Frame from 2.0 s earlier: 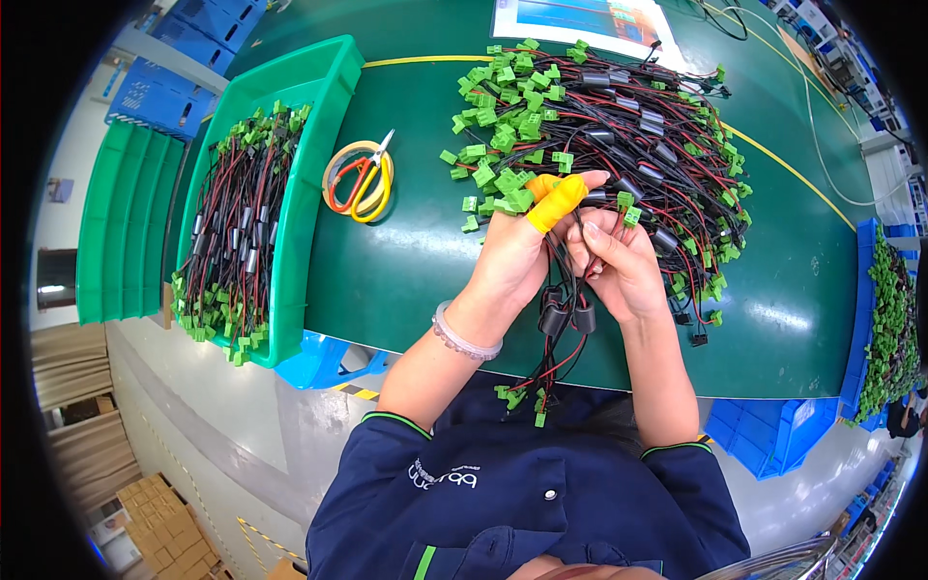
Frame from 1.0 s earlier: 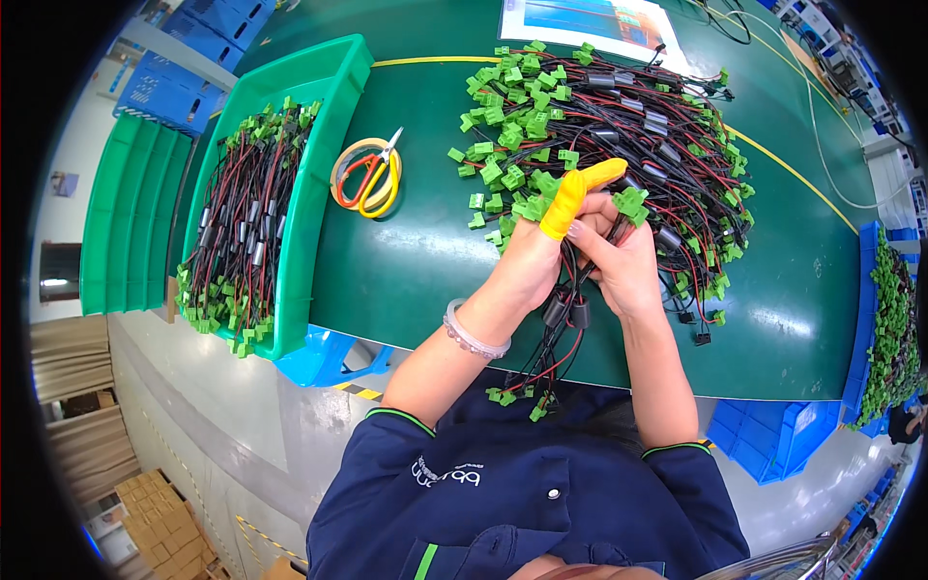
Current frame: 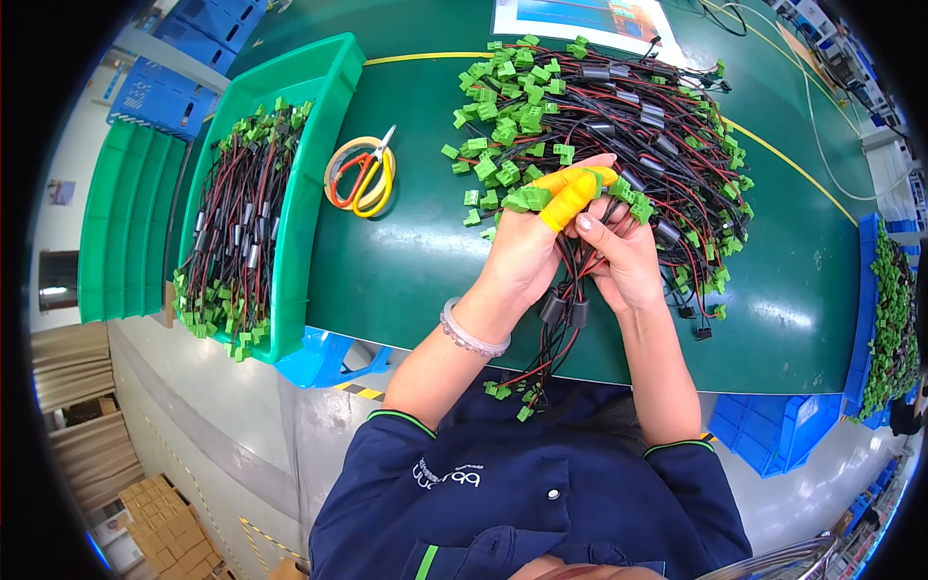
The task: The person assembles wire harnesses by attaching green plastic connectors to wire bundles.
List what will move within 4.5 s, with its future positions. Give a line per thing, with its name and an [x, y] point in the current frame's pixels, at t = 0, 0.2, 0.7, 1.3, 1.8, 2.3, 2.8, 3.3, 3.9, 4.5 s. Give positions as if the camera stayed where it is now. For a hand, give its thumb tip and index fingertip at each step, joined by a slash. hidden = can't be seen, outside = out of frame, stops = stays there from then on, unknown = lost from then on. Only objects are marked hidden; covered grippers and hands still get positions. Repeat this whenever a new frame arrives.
small bundle of red and black wires with green connectors: [567, 300] [563, 298] [568, 302] [570, 292] [567, 294] [572, 300] [574, 300] [573, 301] [571, 299] [579, 328]
left hand: [581, 182]/[600, 160] [551, 160]/[596, 157] [583, 182]/[612, 175] [545, 156]/[588, 158] [575, 177]/[598, 166] [600, 206]/[604, 187] [584, 185]/[608, 176] [584, 189]/[589, 192] [581, 186]/[583, 167] [551, 199]/[603, 186]
right hand: [582, 216]/[584, 214] [568, 230]/[582, 224] [555, 238]/[567, 221] [586, 205]/[586, 194] [597, 212]/[587, 206] [595, 220]/[593, 209] [585, 223]/[598, 216] [592, 228]/[597, 242] [594, 227]/[587, 226] [568, 260]/[586, 259]

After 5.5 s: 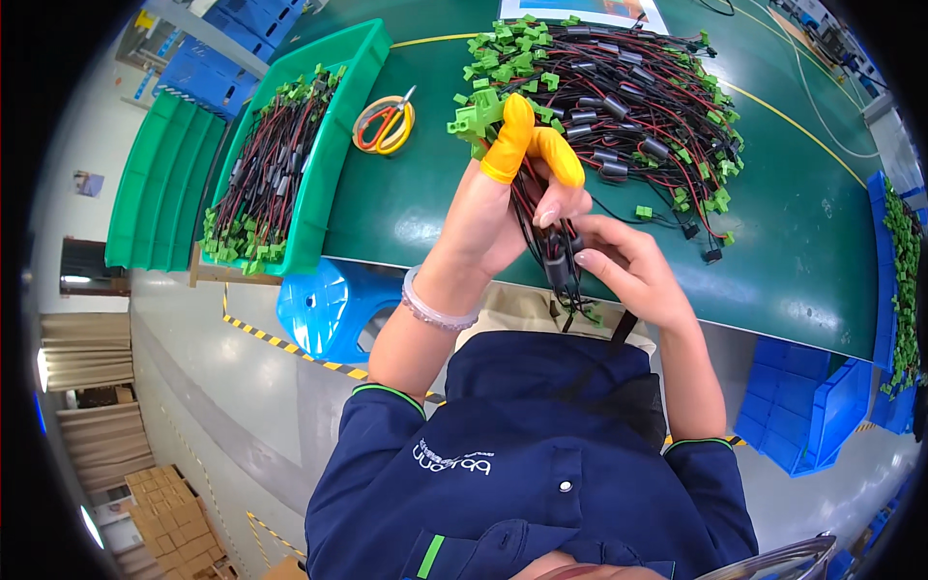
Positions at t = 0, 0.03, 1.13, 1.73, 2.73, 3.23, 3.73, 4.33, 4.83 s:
small bundle of red and black wires with green connectors: [555, 252] [555, 256] [588, 281] [565, 291] [582, 261] [562, 221] [585, 243] [583, 209] [570, 203]
left hand: [495, 105]/[556, 180] [493, 109]/[550, 192] [527, 143]/[589, 186] [599, 232]/[615, 200] [575, 266]/[606, 237] [527, 105]/[553, 99] [526, 56]/[586, 78] [540, 80]/[592, 88] [538, 97]/[562, 95]
right hand: [585, 251]/[575, 228] [579, 261]/[572, 237] [638, 273]/[550, 270] [572, 353]/[550, 258] [652, 285]/[618, 273] [577, 260]/[553, 232] [595, 335]/[555, 260] [567, 125]/[570, 123] [564, 146]/[560, 156]

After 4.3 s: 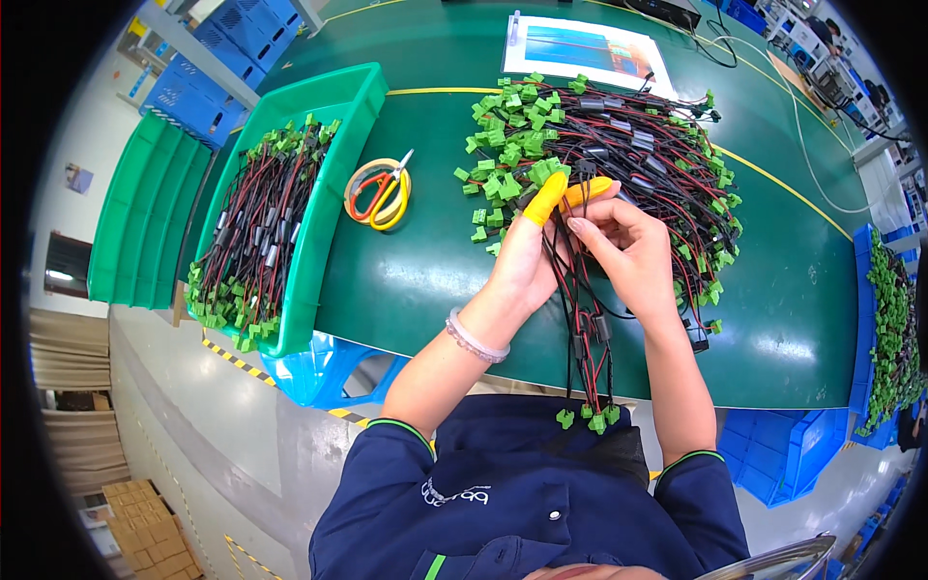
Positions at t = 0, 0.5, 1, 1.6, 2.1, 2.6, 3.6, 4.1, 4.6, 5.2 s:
left hand: [554, 174]/[604, 181] [550, 194]/[572, 187] [550, 196]/[585, 196] [591, 221]/[597, 193] [553, 200]/[565, 184] [573, 211]/[583, 193] [557, 193]/[589, 193] [558, 198]/[585, 196] [531, 187]/[583, 192] [552, 198]/[572, 183]
right hand: [575, 224]/[578, 219] [571, 250]/[566, 259] [584, 234]/[590, 242] [576, 244]/[586, 251] [582, 238]/[595, 258] [582, 227]/[575, 229] [571, 247]/[577, 249] [586, 237]/[576, 250] [557, 249]/[573, 255] [569, 246]/[578, 243]

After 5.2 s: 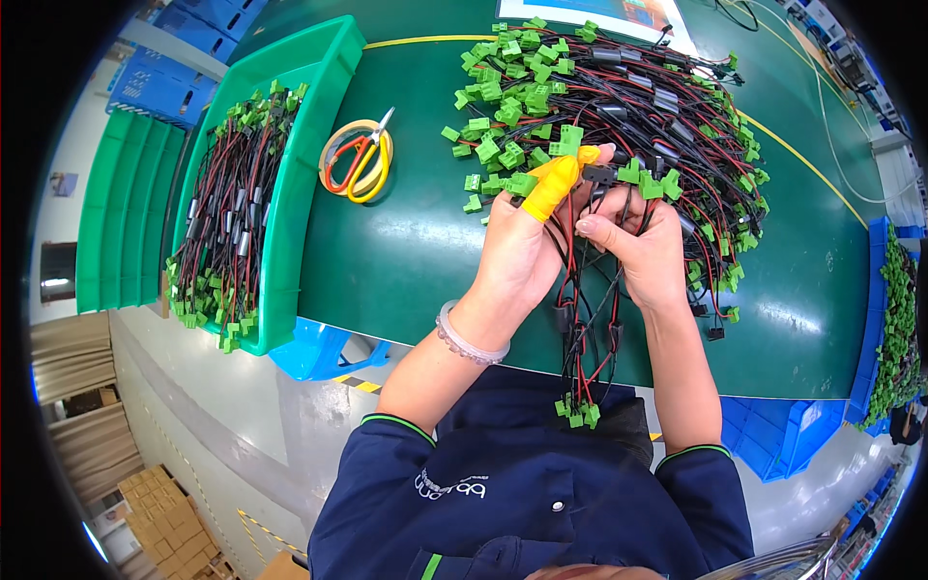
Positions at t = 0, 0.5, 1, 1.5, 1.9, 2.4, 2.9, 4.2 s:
left hand: [561, 166]/[585, 148] [569, 167]/[600, 154] [529, 148]/[601, 151] [536, 149]/[595, 147] [548, 155]/[602, 146] [574, 168]/[594, 149] [522, 144]/[578, 125] [576, 173]/[594, 162]
right hand: [579, 222]/[589, 217] [587, 213]/[580, 221] [574, 220]/[571, 207] [578, 218]/[580, 217] [579, 228]/[586, 236] [580, 225]/[603, 234] [562, 264]/[574, 235] [579, 234]/[591, 219]

